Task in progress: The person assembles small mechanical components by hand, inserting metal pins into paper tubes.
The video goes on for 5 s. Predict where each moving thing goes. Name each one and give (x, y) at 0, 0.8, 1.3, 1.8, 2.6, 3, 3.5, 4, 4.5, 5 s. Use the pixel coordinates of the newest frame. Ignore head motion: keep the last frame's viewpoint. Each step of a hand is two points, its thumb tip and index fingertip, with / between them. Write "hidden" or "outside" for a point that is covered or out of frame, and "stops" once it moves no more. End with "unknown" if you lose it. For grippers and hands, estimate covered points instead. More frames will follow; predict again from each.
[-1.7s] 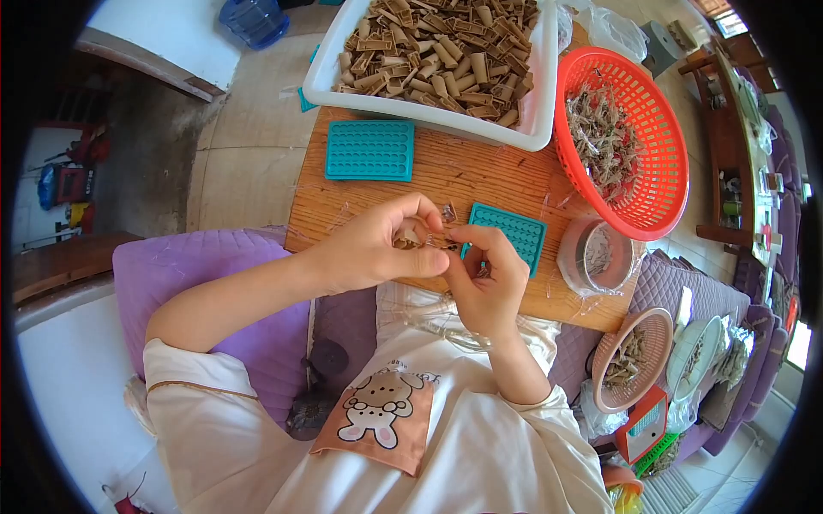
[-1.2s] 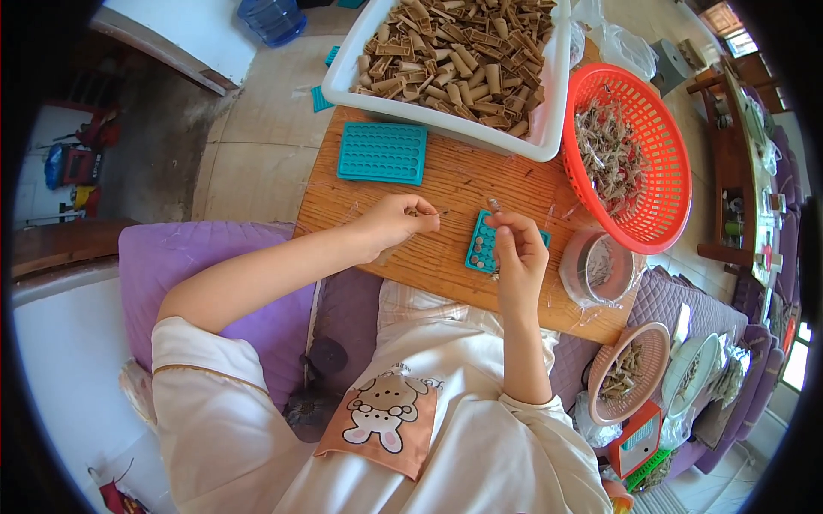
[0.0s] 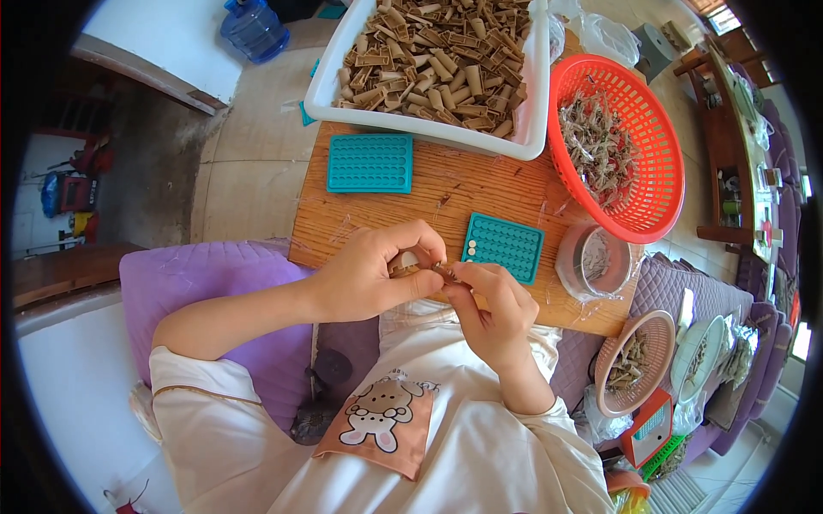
tan plastic half shell: (406, 271) (436, 241) (430, 254) (420, 234) (413, 223) (420, 230) (417, 249) (422, 242) (420, 242) (415, 238)
LED wire string with circuit board: (445, 272) (459, 272) (442, 267) (422, 240) (415, 227) (417, 235) (426, 254) (426, 249) (421, 239) (423, 247)
silver button battery: hidden hidden hidden hidden hidden hidden hidden (471, 241) (427, 236) hidden
left hand: (436, 287)/(433, 264) (433, 251)/(447, 224) (435, 278)/(451, 236) (427, 257)/(436, 193) (406, 206)/(433, 195) (422, 243)/(434, 207) (418, 246)/(434, 225) (423, 243)/(434, 219) (422, 251)/(433, 232) (411, 238)/(429, 224)
right hand: (446, 285)/(460, 268) (461, 270)/(474, 254) (436, 274)/(454, 273) (423, 268)/(429, 255) (417, 257)/(461, 203) (412, 253)/(439, 211) (455, 250)/(455, 230) (480, 245)/(476, 234) (432, 246)/(438, 238) (492, 246)/(493, 230)

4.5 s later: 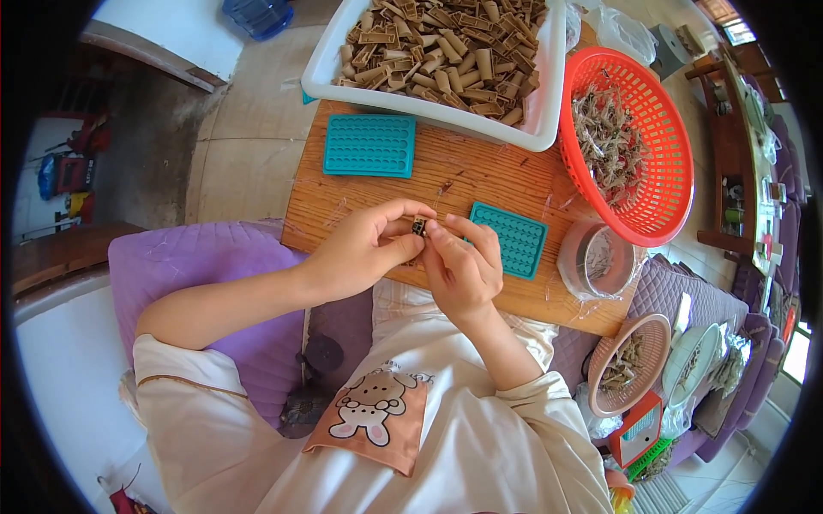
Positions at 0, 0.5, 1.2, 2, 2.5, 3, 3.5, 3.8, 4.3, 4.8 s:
tan plastic half shell: (418, 233) (412, 229) (419, 235) (423, 242) (414, 237) (421, 251) (420, 249) (417, 252) (423, 251) (420, 265)
LED wire string with circuit board: (419, 230) (421, 238) (420, 234) (425, 243) (415, 238) (423, 251) (424, 244) (422, 242) (426, 252) (422, 265)
silver button battery: (470, 241) (470, 241) (473, 237) (437, 247) (420, 240) hidden hidden hidden hidden hidden
silver button battery: (467, 254) (467, 254) (467, 254) (467, 254) (467, 254) (467, 254) (469, 252) (467, 253) (431, 257) hidden
left hand: (420, 242)/(432, 222) (409, 229)/(428, 214) (416, 243)/(434, 228) (413, 253)/(432, 236) (413, 249)/(426, 235) (418, 262)/(436, 248) (420, 254)/(436, 242) (420, 253)/(437, 239) (416, 265)/(438, 247) (413, 277)/(430, 255)
right hand: (431, 237)/(437, 230) (492, 238)/(495, 221) (479, 240)/(480, 233) (438, 254)/(447, 251) (426, 250)/(432, 240) (479, 245)/(487, 227) (473, 258)/(472, 246) (469, 261)/(471, 245) (433, 261)/(446, 257) (428, 271)/(443, 249)

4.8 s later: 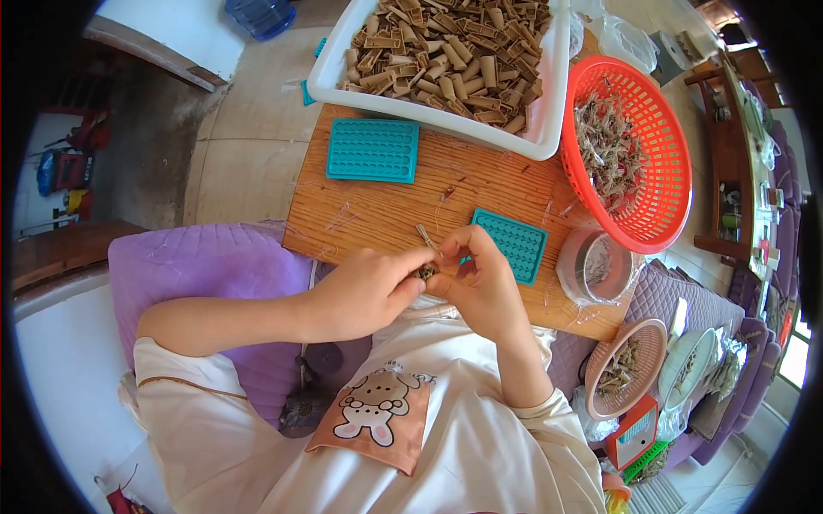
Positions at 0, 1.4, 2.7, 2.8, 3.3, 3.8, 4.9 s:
tan plastic half shell: (426, 271) (416, 243) (423, 208) (424, 209) (427, 211) (433, 211) (468, 246)
LED wire string with circuit board: (427, 271) (420, 237) (400, 159) (404, 160) (406, 161) (421, 164) (510, 176)
tan plastic half shell: hidden (495, 71) (442, 212) (443, 212) (445, 214) (439, 224) (470, 236)
left hand: (418, 283)/(435, 261) (429, 247)/(438, 241) (423, 229)/(431, 186) (424, 230)/(432, 186) (424, 232)/(435, 189) (434, 237)/(442, 196) (441, 264)/(460, 223)
right hand: (433, 277)/(448, 255) (500, 95)/(494, 78) (419, 241)/(438, 209) (418, 242)/(439, 212) (418, 242)/(438, 213) (406, 240)/(431, 228) (491, 265)/(520, 229)

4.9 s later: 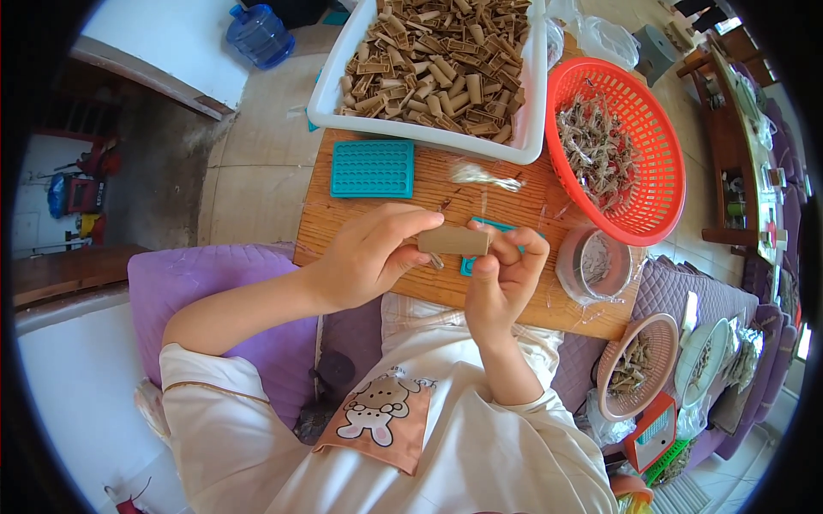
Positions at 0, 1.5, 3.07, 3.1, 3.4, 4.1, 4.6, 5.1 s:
tan plastic half shell: (453, 244) (444, 282) (424, 286) (424, 286) (423, 285) (415, 264) (421, 275) (424, 269)
LED wire string with circuit board: (485, 177) (509, 219) hidden hidden hidden (407, 316) (399, 343) (397, 335)
tan plastic half shell: (454, 235) (446, 273) (428, 279) (428, 280) (427, 278) (424, 259) (428, 269) (430, 264)
left hand: (430, 263)/(441, 223) (431, 302)/(423, 263) (434, 298)/(432, 279) (433, 297)/(432, 277) (432, 295)/(429, 282) (415, 250)/(435, 271) (416, 255)/(439, 273) (420, 256)/(442, 266)
right hand: (475, 260)/(501, 226) (462, 298)/(445, 264) (596, 269)/(599, 261) (596, 269)/(598, 262) (597, 268)/(596, 265) (572, 269)/(572, 268) (444, 275)/(453, 270) (441, 274)/(448, 274)

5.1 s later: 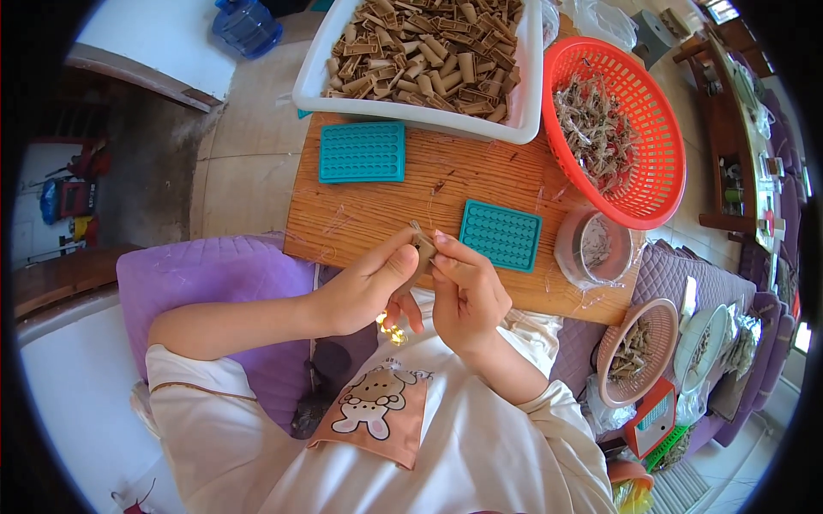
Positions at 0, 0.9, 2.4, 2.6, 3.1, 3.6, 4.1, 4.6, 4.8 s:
LED wire string with circuit board: (417, 227) hidden (423, 236) (427, 240) (421, 239) (431, 245) (430, 244) (426, 229) (405, 215)
left hand: (413, 242)/(436, 252) (420, 252)/(433, 259) (407, 233)/(414, 218) (405, 233)/(413, 221) (412, 242)/(422, 225) (414, 253)/(424, 235) (415, 257)/(416, 232) (410, 239)/(411, 217) (394, 209)/(400, 198)
right hand: (436, 261)/(443, 261) (439, 261)/(446, 265) (430, 212)/(436, 189) (435, 205)/(436, 191) (436, 252)/(433, 244) (440, 247)/(448, 243) (443, 251)/(438, 238) (428, 251)/(431, 231) (409, 228)/(414, 204)

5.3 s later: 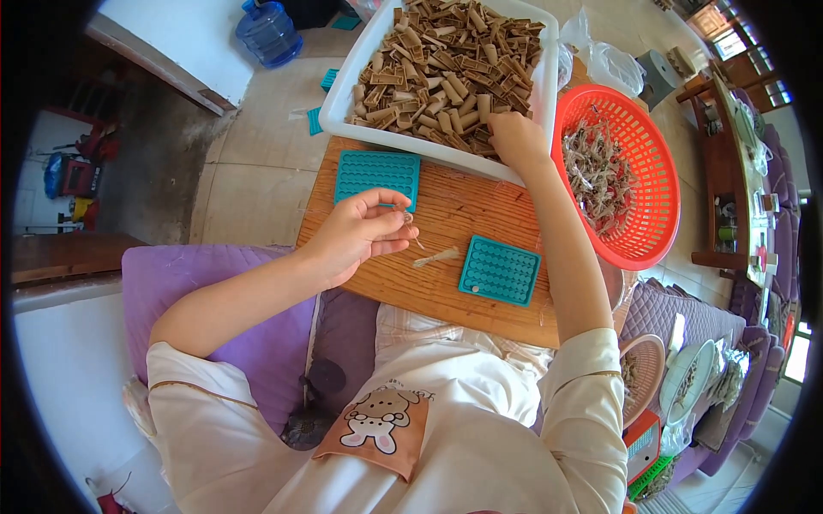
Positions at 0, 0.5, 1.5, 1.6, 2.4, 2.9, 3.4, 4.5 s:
LED wire string with circuit board: (422, 249) (409, 230) (407, 215) (409, 217) (410, 224) (425, 231) (410, 216) (407, 227)
tan plastic half shell: hidden (499, 113) (424, 214) (422, 216) (423, 224) (431, 228) (411, 215) (407, 224)
left hand: (401, 212)/(407, 207) (403, 208)/(406, 197) (402, 213)/(401, 205) (402, 218)/(402, 209) (402, 224)/(402, 213) (414, 238)/(410, 225) (410, 220)/(428, 202) (405, 229)/(422, 214)
right hand: (500, 131)/(498, 126) (509, 127)/(509, 119) (424, 227)/(433, 212) (421, 229)/(433, 214) (417, 242)/(435, 230) (416, 243)/(433, 230) (414, 238)/(421, 226) (413, 246)/(423, 222)

